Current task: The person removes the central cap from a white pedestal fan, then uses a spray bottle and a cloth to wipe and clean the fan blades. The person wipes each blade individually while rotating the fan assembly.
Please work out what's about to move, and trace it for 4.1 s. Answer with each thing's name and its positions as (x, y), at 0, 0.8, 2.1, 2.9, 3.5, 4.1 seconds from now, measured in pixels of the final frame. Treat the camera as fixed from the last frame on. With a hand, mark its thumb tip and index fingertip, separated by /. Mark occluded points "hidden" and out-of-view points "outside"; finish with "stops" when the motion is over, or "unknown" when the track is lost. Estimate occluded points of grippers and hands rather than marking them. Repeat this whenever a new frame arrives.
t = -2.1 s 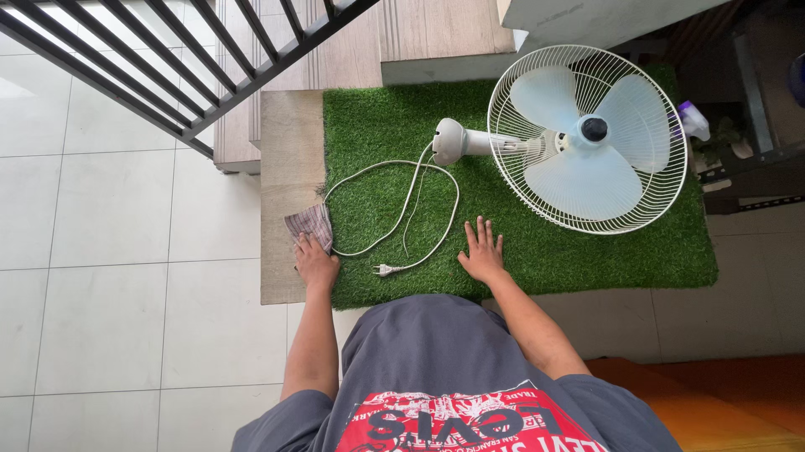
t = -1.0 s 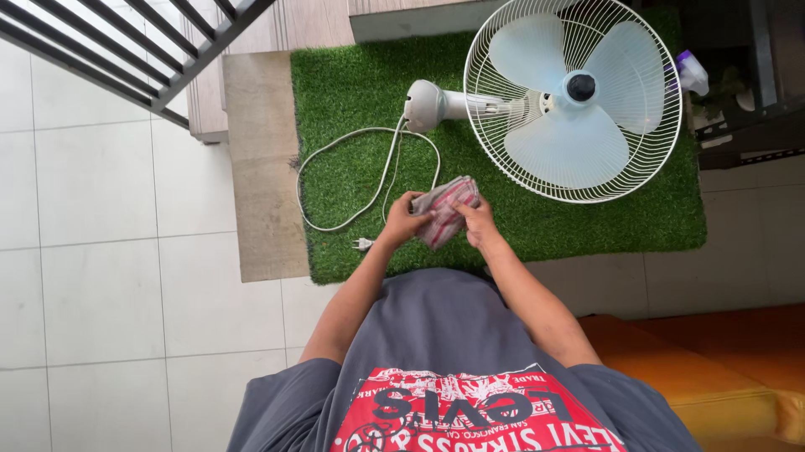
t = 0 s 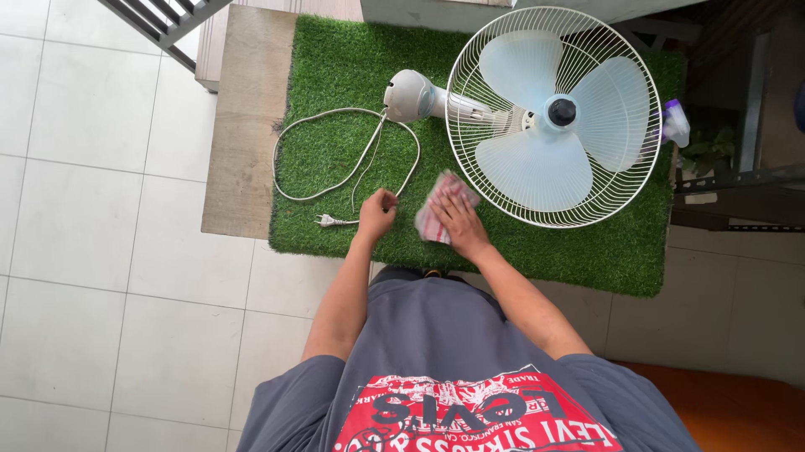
pink striped cloth: (445, 207) (468, 239) (645, 212) (623, 252) stops
black round fan cap: (561, 112) (561, 112) (561, 112) (561, 112) (586, 120) (578, 115)
left hand: (395, 207)/(394, 199) (416, 182)/(414, 173) (449, 147)/(453, 133) (538, 162)/(514, 109) (550, 152)/(529, 131) (552, 145)/(525, 132)
right hand: (451, 221)/(430, 198) (470, 236)/(466, 220) (646, 208)/(654, 194) (665, 179)/(685, 163) (560, 132)/(572, 106) (545, 121)/(573, 112)

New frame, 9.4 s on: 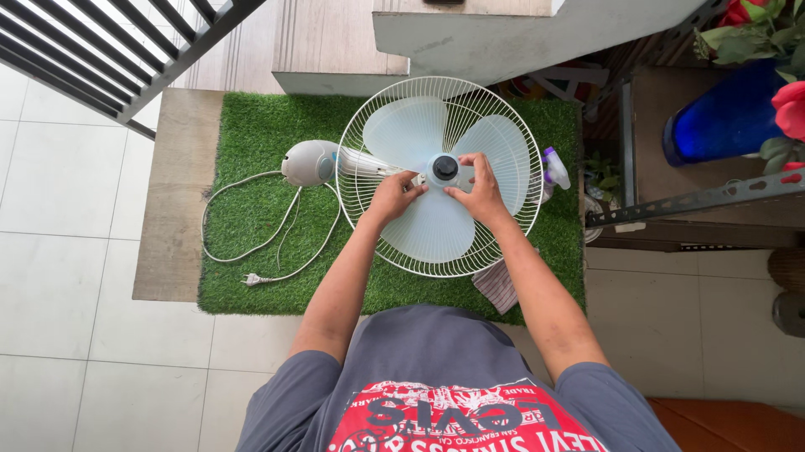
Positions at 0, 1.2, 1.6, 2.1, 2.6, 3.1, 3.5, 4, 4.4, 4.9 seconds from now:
black round fan cap: (444, 167) (444, 164) (447, 159) (508, 180) (543, 252) hidden hidden hidden hidden hidden
pale blue three-blade fan propeller: (443, 169) (443, 166) (445, 167) (443, 165) (442, 161) (442, 159) (447, 161) (451, 162) (451, 159) (459, 145)
left hand: (426, 189)/(420, 173) (426, 188)/(420, 172) (427, 187)/(422, 169) (426, 184)/(421, 167) (425, 179)/(419, 163) (430, 181)/(413, 165) (440, 171)/(426, 164) (440, 166)/(435, 174) (440, 163)/(434, 176) (446, 155)/(441, 157)
right hand: (447, 191)/(459, 159) (443, 184)/(452, 147) (442, 170)/(450, 149) (499, 187)/(504, 168) (530, 255)/(544, 244) (475, 257)/(482, 234) (509, 197)/(515, 191) (465, 179)/(457, 180) (465, 180)/(456, 180) (476, 171)/(464, 161)

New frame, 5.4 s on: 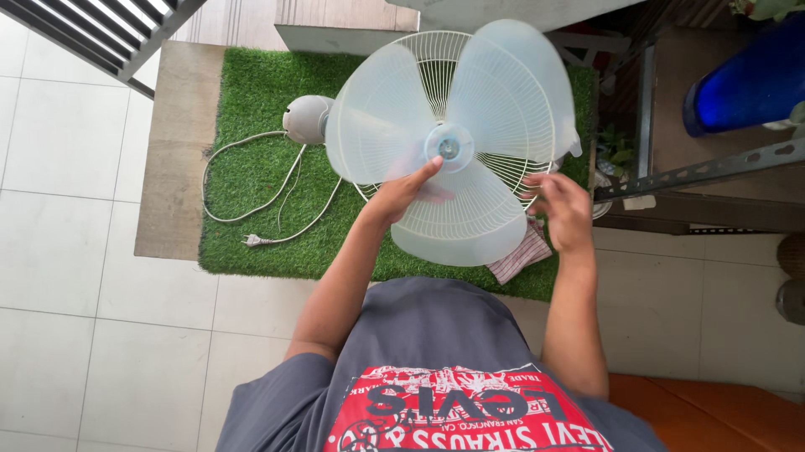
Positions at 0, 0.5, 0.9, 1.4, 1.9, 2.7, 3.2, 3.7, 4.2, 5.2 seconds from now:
pink striped cloth: (519, 252) (503, 249) (507, 255) (504, 269) (512, 269) (475, 158) (417, 154) (430, 168) (396, 159) (440, 185)
pale blue three-blade fan propeller: (448, 148) (361, 182) (366, 212) (421, 164) (450, 163) (429, 170) stops
clear spray bottle with purple and white trigger: (571, 146) (571, 146) (571, 146) (571, 146) (571, 146) (571, 146) (571, 146) (568, 139) (622, 195) (478, 221)
left hand: (438, 159)/(440, 149) (356, 194)/(366, 184) (362, 223)/(368, 210) (422, 174)/(413, 163) (447, 172)/(441, 153) (477, 222)/(474, 149) (407, 164)/(416, 151) (426, 186)/(433, 160) (386, 121)/(431, 124) (439, 179)/(454, 157)
right hand: (549, 184)/(538, 180) (500, 250)/(534, 225) (511, 246)/(534, 229) (510, 254)/(512, 249) (523, 261)/(526, 257) (481, 163)/(491, 147) (557, 184)/(589, 161) (563, 142)/(577, 139) (642, 183)/(657, 172) (480, 202)/(472, 179)

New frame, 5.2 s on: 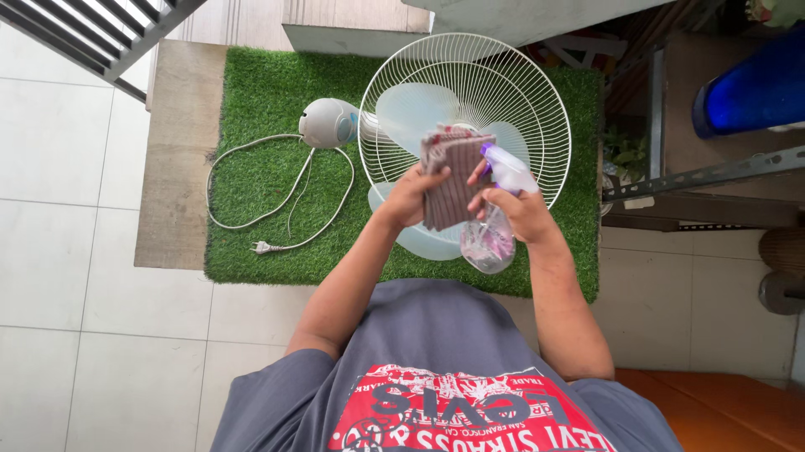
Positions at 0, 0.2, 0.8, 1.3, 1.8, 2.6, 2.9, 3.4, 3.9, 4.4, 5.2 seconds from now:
pink striped cloth: (453, 176) (432, 149) (434, 151) (432, 148) (402, 140) (348, 164) (358, 166) (439, 192) (472, 213) (531, 206) (499, 105)
clear spray bottle with purple and white trigger: (498, 211) (511, 222) (505, 218) (511, 218) (595, 187) (563, 185) (552, 189) (561, 199) stops
left hand: (445, 172)/(459, 150) (412, 137)/(436, 128) (404, 139)/(430, 128) (401, 138)/(427, 127) (366, 133)/(388, 118) (307, 162)/(327, 142) (319, 161)/(338, 143) (407, 165)/(437, 160) (449, 177)/(443, 172) (441, 169)/(425, 163) (440, 180)/(440, 186)
right hand: (487, 195)/(478, 171) (500, 207)/(484, 174) (491, 204)/(479, 186) (494, 209)/(481, 195) (602, 173)/(608, 150) (557, 170)/(568, 163) (533, 186)/(570, 171) (549, 227)/(551, 208) (498, 206)/(470, 185) (561, 211)/(543, 182) (501, 127)/(504, 88)

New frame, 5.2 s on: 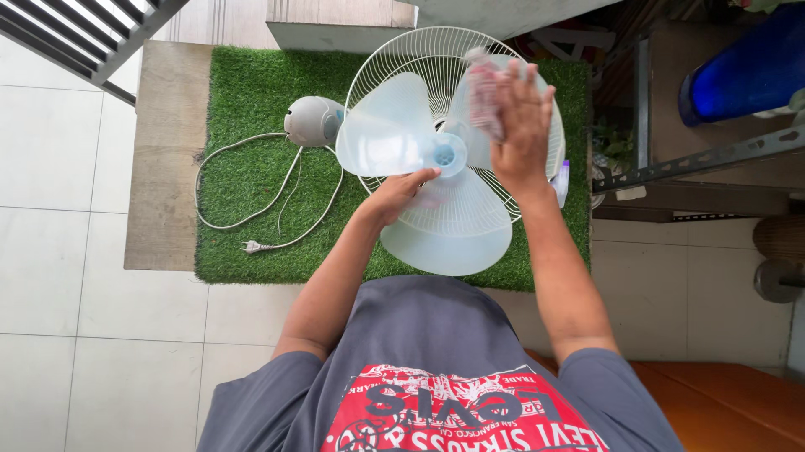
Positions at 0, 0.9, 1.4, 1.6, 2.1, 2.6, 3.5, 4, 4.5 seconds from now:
pink striped cloth: (493, 94) (490, 123) (505, 93) (482, 126) (517, 113) (511, 129) (511, 115) (505, 141) (490, 116)
pale blue three-blade fan propeller: (444, 154) (429, 163) (431, 166) (419, 158) (436, 178) (421, 171) (426, 180) (421, 171) (427, 168)
left hand: (436, 173)/(437, 180) (418, 181)/(422, 130) (418, 185)/(421, 136) (407, 179)/(409, 129) (421, 194)/(429, 143) (408, 189)/(415, 135) (412, 197)/(424, 143) (407, 188)/(417, 135) (414, 186)/(423, 133)
right hand: (495, 117)/(498, 77) (469, 162)/(467, 126) (473, 126)/(477, 89) (460, 161)/(454, 130) (480, 141)/(490, 104) (490, 163)/(501, 128) (487, 148)/(501, 111) (480, 173)/(488, 139) (459, 152)/(461, 114)

